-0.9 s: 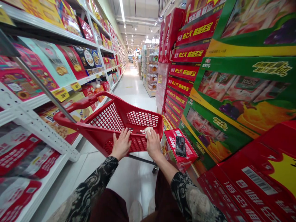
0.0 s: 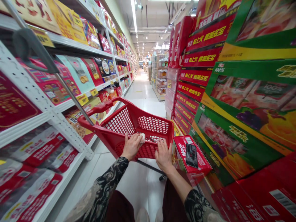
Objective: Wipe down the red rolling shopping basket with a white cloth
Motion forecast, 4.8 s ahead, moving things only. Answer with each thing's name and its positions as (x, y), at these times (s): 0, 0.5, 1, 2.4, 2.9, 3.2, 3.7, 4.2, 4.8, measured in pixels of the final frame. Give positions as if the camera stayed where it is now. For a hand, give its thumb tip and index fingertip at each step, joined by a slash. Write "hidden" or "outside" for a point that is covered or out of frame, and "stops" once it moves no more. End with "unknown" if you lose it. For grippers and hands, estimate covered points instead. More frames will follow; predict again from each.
red rolling shopping basket: (138, 133) (132, 134) (130, 133) (133, 137) (133, 137) (133, 137) (123, 142) (131, 132) (135, 134)
white cloth: (142, 138) (108, 128) (127, 133) (161, 142) (157, 144) (157, 152) (170, 151) (167, 140) (164, 136)
left hand: (142, 142)/(144, 137) (106, 130)/(109, 126) (126, 137)/(130, 132) (160, 142)/(159, 136) (159, 140)/(158, 137) unknown
right hand: (158, 151)/(157, 140) (158, 149)/(155, 142) (167, 146)/(168, 136) (165, 141)/(162, 139) (160, 150)/(160, 141) (156, 160)/(155, 142) (173, 155)/(170, 144) (169, 145)/(167, 136) (164, 143)/(161, 135)

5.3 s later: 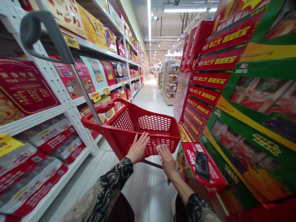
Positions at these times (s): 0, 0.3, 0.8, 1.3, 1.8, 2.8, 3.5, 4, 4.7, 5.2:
red rolling shopping basket: (140, 132) (136, 133) (131, 134) (129, 136) (131, 136) (125, 130) (122, 131) (125, 138) (132, 133) (136, 134)
white cloth: (160, 150) (156, 141) (146, 139) (142, 145) (139, 152) (106, 122) (122, 128) (103, 124) (119, 129) (129, 129)
left hand: (144, 149)/(150, 136) (140, 154)/(146, 142) (132, 158)/(138, 145) (125, 162)/(131, 147) (125, 160)/(130, 146) (104, 152)/(104, 137) (101, 146)/(100, 133) (99, 154)/(99, 138) (107, 151)/(109, 135) (119, 148)/(121, 134)
right hand: (164, 154)/(159, 146) (158, 148)/(152, 141) (149, 147)/(144, 140) (145, 151)/(140, 146) (142, 156)/(136, 152) (107, 129)/(101, 123) (127, 131)/(122, 124) (104, 134)/(98, 128) (119, 137)/(114, 131) (131, 136)/(126, 131)

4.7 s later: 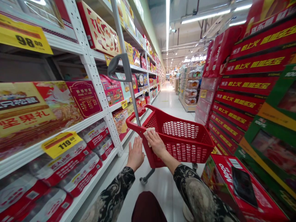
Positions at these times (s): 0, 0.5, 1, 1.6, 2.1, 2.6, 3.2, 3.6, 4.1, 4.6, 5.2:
white cloth: (149, 133) (159, 134) (175, 137) (189, 144) (202, 148) (208, 157) (204, 161) (200, 152) (189, 145) (182, 143) (171, 143)
left hand: (141, 153)/(142, 138) (150, 151)/(151, 138) (161, 154)/(164, 141) (177, 157)/(180, 145) (186, 162)/(190, 149) (197, 166)/(203, 155) (196, 166)/(202, 155) (188, 160)/(193, 151) (178, 156)/(182, 146) (167, 155)/(172, 145) (159, 153)/(162, 143)
right hand: (150, 141)/(145, 135) (160, 141)/(156, 135) (176, 147)/(172, 139) (191, 151)/(186, 143) (204, 158)/(201, 149) (212, 165)/(208, 155) (209, 169)/(203, 158) (201, 160)/(196, 150) (191, 152)/(187, 144) (183, 152)/(179, 144) (172, 152)/(168, 145)

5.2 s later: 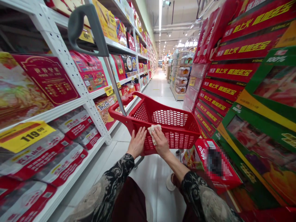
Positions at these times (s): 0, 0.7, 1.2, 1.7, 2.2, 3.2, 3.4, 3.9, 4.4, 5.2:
white cloth: (154, 131) (130, 121) (149, 122) (188, 128) (176, 128) (185, 130) (179, 131) (182, 130) (192, 131) (182, 127)
left hand: (142, 141)/(146, 131) (123, 144)/(129, 130) (137, 136)/(142, 124) (147, 133)/(149, 123) (152, 137)/(157, 127) (156, 138)/(157, 127) (159, 139)/(161, 129) (163, 141)/(165, 130) (163, 142)/(166, 131) (181, 136)/(183, 126)
right hand: (155, 139)/(151, 132) (131, 129)/(127, 123) (149, 130)/(146, 124) (191, 133)/(189, 125) (180, 135)/(174, 127) (183, 140)/(181, 130) (175, 141)/(175, 129) (181, 138)/(179, 128) (192, 140)/(188, 130) (183, 134)/(182, 125)

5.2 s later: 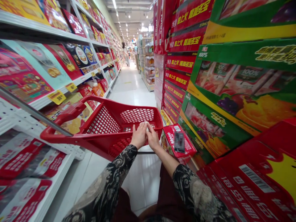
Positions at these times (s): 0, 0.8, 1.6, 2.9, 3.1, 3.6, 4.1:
white cloth: (147, 125) (133, 131) (108, 133) (99, 128) (105, 130) (107, 129) (114, 128)
left hand: (147, 133)/(148, 124) (132, 134)/(137, 129) (107, 134)/(112, 130) (101, 136)/(104, 127) (107, 135)/(110, 127) (106, 137)/(110, 128) (112, 134)/(115, 127)
right hand: (148, 131)/(147, 123) (147, 138)/(144, 128) (146, 134)/(144, 125) (143, 138)/(139, 127) stops

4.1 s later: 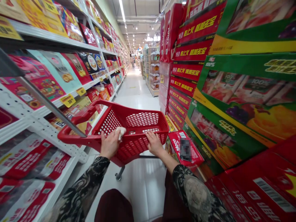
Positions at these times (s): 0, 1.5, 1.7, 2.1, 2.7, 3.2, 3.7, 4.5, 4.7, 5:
red rolling shopping basket: (126, 133) (124, 132) (124, 133) (124, 132) (123, 136) (124, 135) (118, 133) (124, 141) (125, 140) (123, 144)
white cloth: (121, 132) (134, 132) (144, 130) (146, 130) (158, 129) (153, 131) (140, 130) (138, 131) (122, 137) (101, 144)
left hand: (119, 138)/(122, 131) (132, 143)/(134, 134) (131, 144)/(134, 133) (132, 144)/(133, 133) (130, 144)/(133, 134) (119, 144)/(120, 135) (124, 144)/(125, 134) (89, 153)/(79, 139) (88, 156)/(79, 141) (91, 160)/(86, 143)
right hand: (150, 144)/(145, 133) (134, 140)/(132, 132) (149, 133)/(145, 127) (148, 135)/(145, 129) (161, 137)/(155, 128) (159, 135)/(155, 129) (141, 132)/(138, 128) (142, 133)/(137, 129) (126, 139)/(121, 134) (107, 149)/(98, 146)

